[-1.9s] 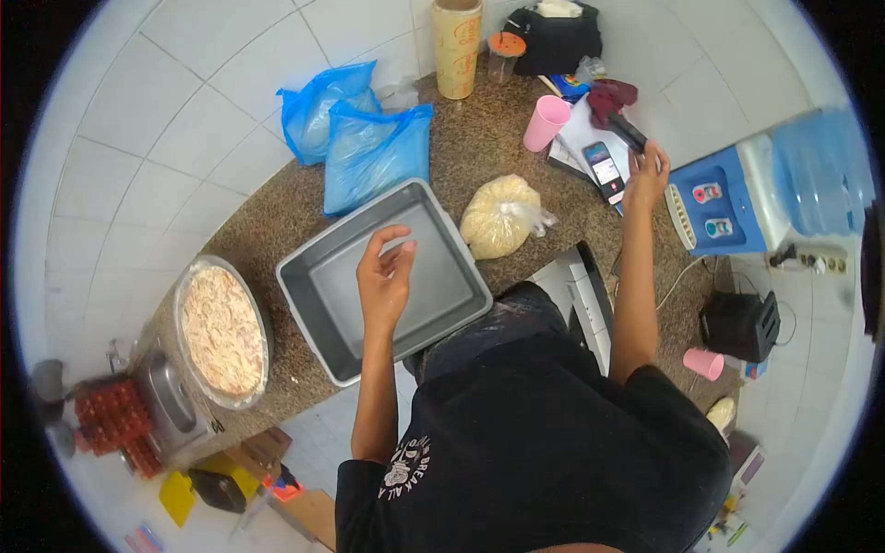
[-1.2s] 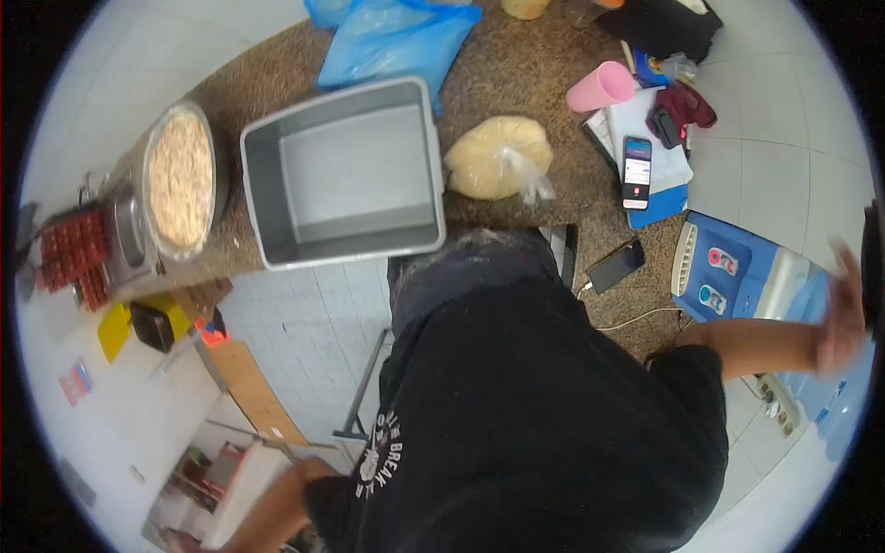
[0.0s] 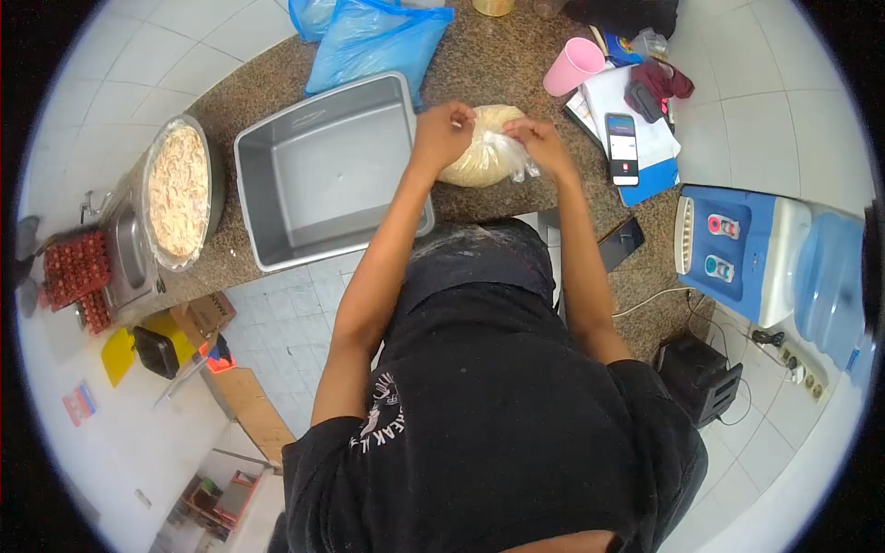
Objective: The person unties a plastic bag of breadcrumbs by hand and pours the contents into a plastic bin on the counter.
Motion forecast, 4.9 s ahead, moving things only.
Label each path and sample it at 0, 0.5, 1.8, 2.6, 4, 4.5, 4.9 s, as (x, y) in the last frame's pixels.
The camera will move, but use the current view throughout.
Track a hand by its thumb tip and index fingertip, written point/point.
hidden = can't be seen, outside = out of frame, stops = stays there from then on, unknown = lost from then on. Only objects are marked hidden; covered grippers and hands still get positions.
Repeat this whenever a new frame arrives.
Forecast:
left hand: (471, 122)/(468, 112) (486, 140)/(482, 131) (487, 144)/(488, 129) (490, 144)/(490, 132) (487, 145)/(488, 132) (488, 138)/(486, 141) (489, 140)/(491, 135)
right hand: (507, 132)/(504, 130) (496, 144)/(494, 133) (518, 113)/(503, 112) (501, 144)/(504, 151) (495, 144)/(498, 149) (504, 140)/(505, 136) (501, 133)/(503, 132)

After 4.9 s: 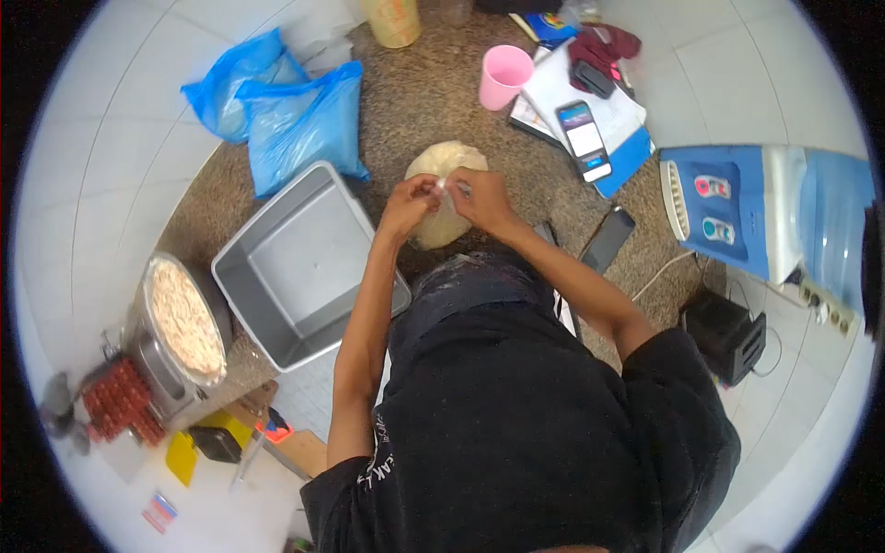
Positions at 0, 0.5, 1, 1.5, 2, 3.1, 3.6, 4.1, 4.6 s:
left hand: (441, 192)/(442, 184) (439, 194)/(439, 184) (440, 194)/(440, 182) (440, 202)/(441, 191) (458, 208)/(452, 195) (467, 199)/(452, 191) (460, 198)/(450, 202) (455, 198)/(460, 205) (445, 200)/(448, 223)
right hand: (450, 182)/(452, 179) (453, 179)/(451, 185) (442, 199)/(441, 191) (457, 198)/(450, 187) (466, 197)/(461, 188) (465, 193)/(470, 179) (461, 190)/(473, 175) (456, 186)/(468, 177) (454, 189)/(464, 183)

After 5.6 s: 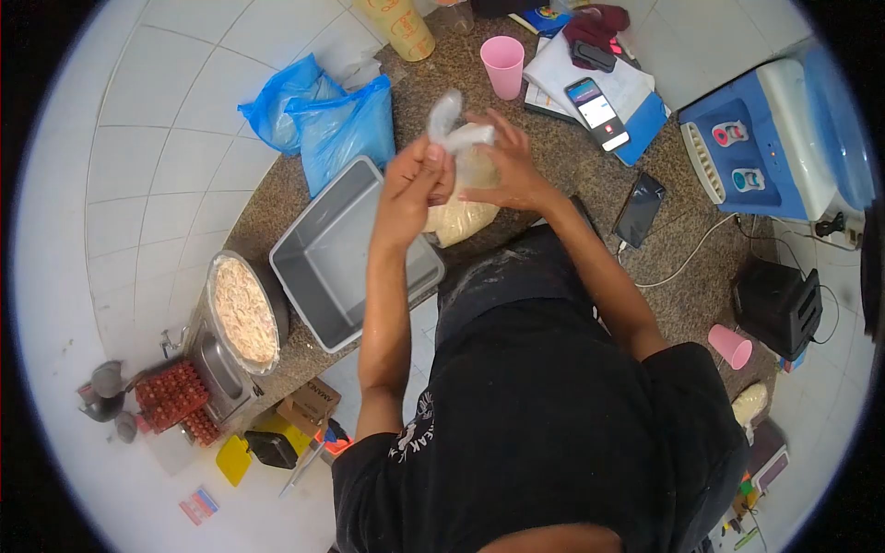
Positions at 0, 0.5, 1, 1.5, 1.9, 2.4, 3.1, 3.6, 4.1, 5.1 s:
clear plastic breadcrumb bag: (462, 191) (388, 248) (334, 279) (290, 286) (292, 276) (285, 290) (253, 299) (235, 303) (241, 314) (198, 294)
left hand: (437, 144)/(448, 167) (344, 255)/(376, 228) (335, 290)/(356, 261) (273, 316)/(280, 297) (296, 301)/(273, 290) (261, 309)/(260, 305) (221, 321)/(224, 311) (208, 325)/(212, 314) (222, 312)/(221, 303) (258, 296)/(252, 279)
right hand: (467, 166)/(469, 137) (334, 193)/(346, 191) (340, 262)/(332, 235) (283, 267)/(299, 255) (291, 247)/(299, 226) (298, 240)/(290, 230) (263, 229)/(257, 212) (232, 236)/(231, 224) (225, 245)/(223, 239) (201, 263)/(202, 258)

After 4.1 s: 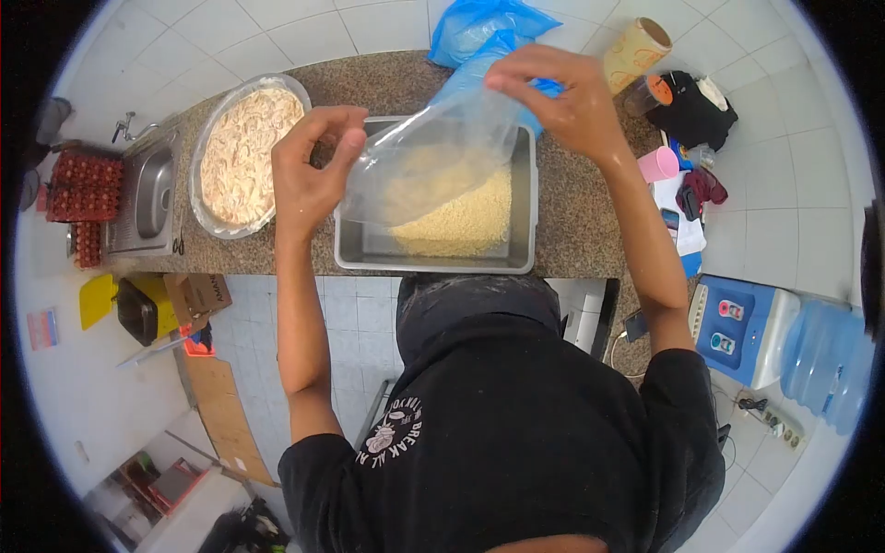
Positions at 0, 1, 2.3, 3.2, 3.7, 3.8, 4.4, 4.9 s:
clear plastic breadcrumb bag: (431, 156) (466, 80) (370, 198) (456, 215) (452, 215) (453, 194) (336, 52) (325, 50)
left hand: (363, 127)/(359, 116) (353, 149)/(351, 127) (328, 215)/(359, 187) (437, 232)/(438, 218) (363, 261)/(358, 244) (329, 267)/(334, 251) (246, 283)/(251, 271) (259, 283)/(263, 270)
right hand: (500, 82)/(498, 74) (470, 60)/(468, 59) (384, 243)/(384, 248) (457, 188)/(461, 172) (453, 178)/(468, 146) (450, 160)/(464, 131) (311, 15)/outside (319, 77)/(347, 39)

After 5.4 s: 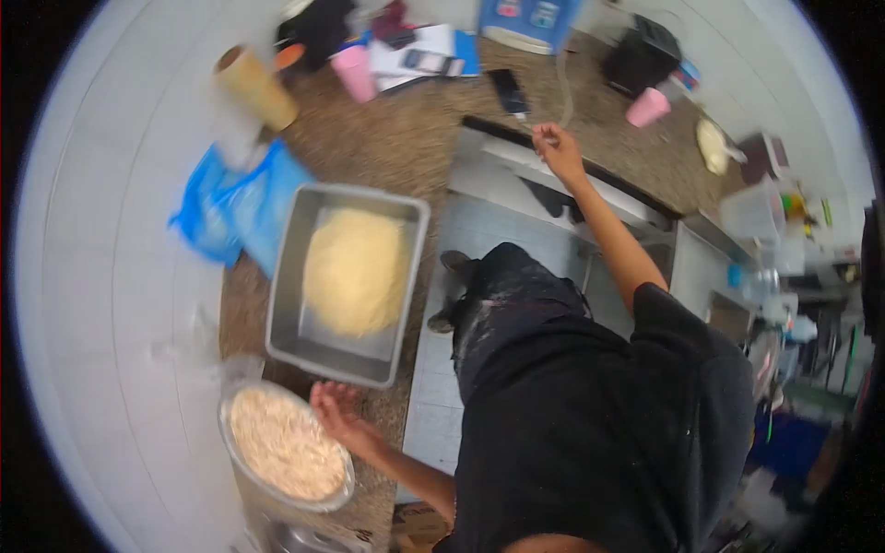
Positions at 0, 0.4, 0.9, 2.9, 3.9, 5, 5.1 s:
clear plastic breadcrumb bag: (714, 145) (714, 145) (712, 140) (368, 122) (372, 132) (368, 139) (369, 139)
left hand: (324, 398)/(316, 385) (413, 230)/(404, 216) (554, 157)/(545, 155) (369, 150)/(357, 143) (380, 148)/(367, 144) (383, 151)/(377, 139) (380, 151)/(375, 140)
right hand: (534, 137)/(533, 131) (648, 144)/(647, 140) (711, 149)/(726, 157) (525, 172)/(520, 171) (377, 106)/(363, 102) (384, 131)/(392, 136) (387, 127)/(394, 135)

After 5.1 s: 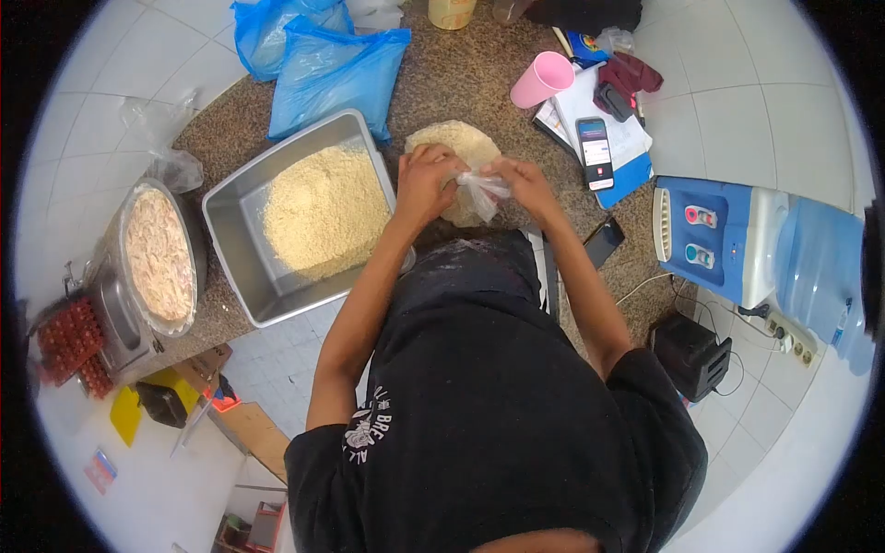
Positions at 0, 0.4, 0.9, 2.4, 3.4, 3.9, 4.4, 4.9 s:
clear plastic breadcrumb bag: (456, 169) (455, 167) (458, 165) (471, 170) (477, 173) (474, 167) (472, 161) (471, 154)
left hand: (453, 181)/(462, 169) (457, 179)/(455, 168) (454, 181)/(461, 164) (489, 164)/(493, 156) (492, 177)/(496, 165) (485, 180)/(486, 169) (486, 176)/(489, 166) (478, 164)/(480, 157)
right hand: (486, 172)/(481, 180) (470, 189)/(466, 174) (462, 186)/(463, 166) (523, 162)/(516, 124) (507, 174)/(506, 192) (496, 183)/(499, 190) (484, 178)/(478, 191) (491, 172)/(481, 186)

